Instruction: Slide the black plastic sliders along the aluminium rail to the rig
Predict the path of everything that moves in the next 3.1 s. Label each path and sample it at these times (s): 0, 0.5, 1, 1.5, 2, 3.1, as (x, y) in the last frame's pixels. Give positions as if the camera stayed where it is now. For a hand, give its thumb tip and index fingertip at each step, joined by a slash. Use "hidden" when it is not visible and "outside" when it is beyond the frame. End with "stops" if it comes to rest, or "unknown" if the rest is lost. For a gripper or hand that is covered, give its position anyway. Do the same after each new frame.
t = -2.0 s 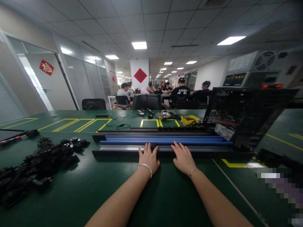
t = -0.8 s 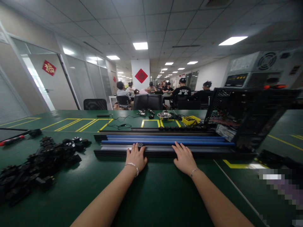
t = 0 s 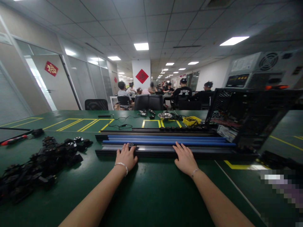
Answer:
black plastic slider: (131, 146) (128, 146) (119, 147) (111, 148) (104, 148) (97, 148)

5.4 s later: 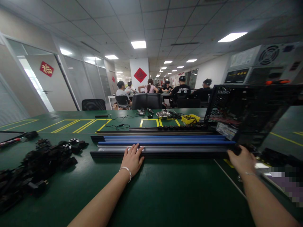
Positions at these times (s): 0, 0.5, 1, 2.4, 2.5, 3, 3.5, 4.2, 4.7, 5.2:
black plastic slider: (236, 149) (233, 149) (229, 148) (209, 147) (208, 147) (202, 147) (196, 147) (187, 147) (182, 147) (176, 147)
right hand: (230, 149)/(238, 147) (227, 149)/(236, 146) (224, 149)/(232, 143) (217, 150)/(214, 142) (215, 150)/(212, 142) (211, 150)/(205, 145) (204, 149)/(199, 146) (196, 150)/(189, 146) (191, 151)/(185, 146) (184, 154)/(179, 146)

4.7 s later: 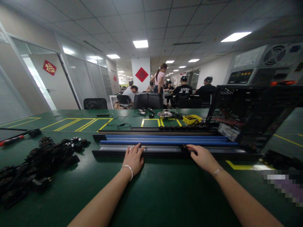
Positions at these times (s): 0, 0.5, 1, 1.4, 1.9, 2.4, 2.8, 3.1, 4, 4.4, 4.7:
black plastic slider: (183, 148) (177, 148) (174, 148) (170, 147) (166, 147) (165, 147) (161, 148) (158, 148) (153, 147) (146, 146) (139, 146)
left hand: (142, 158)/(145, 148) (142, 158)/(145, 148) (142, 158)/(145, 148) (142, 158)/(145, 148) (143, 158)/(145, 148) (142, 158)/(144, 146) (143, 158)/(153, 150) (148, 157)/(158, 149) (153, 158)/(158, 147) (145, 160)/(151, 147) (139, 160)/(145, 147)
right hand: (193, 152)/(187, 146) (185, 155)/(180, 146) (182, 157)/(177, 146) (177, 157)/(173, 146) (173, 157)/(169, 146) (171, 155)/(167, 146) (169, 158)/(164, 145) (170, 159)/(162, 146) (174, 159)/(169, 146) unknown

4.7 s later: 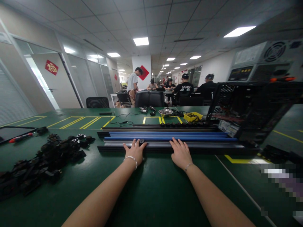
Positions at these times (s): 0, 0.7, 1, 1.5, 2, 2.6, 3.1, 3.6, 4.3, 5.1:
black plastic slider: (142, 142) (134, 142) (130, 142) (123, 142) (117, 143) (107, 143) (96, 143) hidden hidden hidden
left hand: (142, 155)/(147, 142) (133, 154)/(139, 142) (128, 154)/(134, 142) (122, 152)/(128, 142) (114, 151)/(121, 142) (107, 152)/(112, 142) (96, 149)/(100, 141) (68, 140)/(63, 138) (139, 146)/(138, 140) (139, 146)/(138, 140)
right hand: (176, 153)/(170, 142) (176, 153)/(170, 142) (176, 153)/(170, 142) (176, 153)/(170, 142) (175, 153)/(170, 142) (175, 154)/(170, 144) (175, 154)/(170, 145) (176, 154)/(170, 146) (237, 139)/(255, 137) (236, 143)/(244, 142)

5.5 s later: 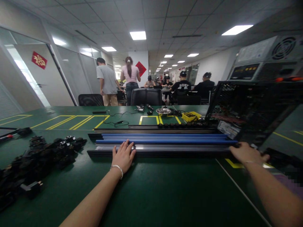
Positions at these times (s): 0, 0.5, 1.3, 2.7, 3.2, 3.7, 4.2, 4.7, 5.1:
black plastic slider: (236, 146) (230, 146) (221, 146) (213, 147) (211, 147) (211, 148) (206, 147) (203, 147) (201, 147)

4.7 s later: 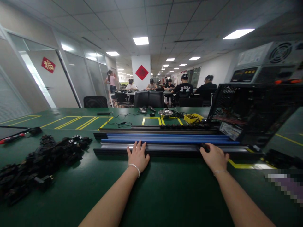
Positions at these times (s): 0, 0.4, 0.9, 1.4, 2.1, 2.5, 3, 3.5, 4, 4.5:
black plastic slider: (205, 148) (203, 148) (199, 148) (197, 148) (194, 147) (188, 147) (184, 146) (181, 146) (178, 146) (174, 146)
right hand: (203, 148)/(204, 145) (200, 148)/(202, 147) (196, 148)/(198, 146) (193, 148)/(196, 146) (191, 148)/(193, 146) (192, 149)/(190, 146) (190, 150)/(187, 148) (188, 151)/(185, 148) (184, 153)/(181, 148) (182, 154)/(178, 148)

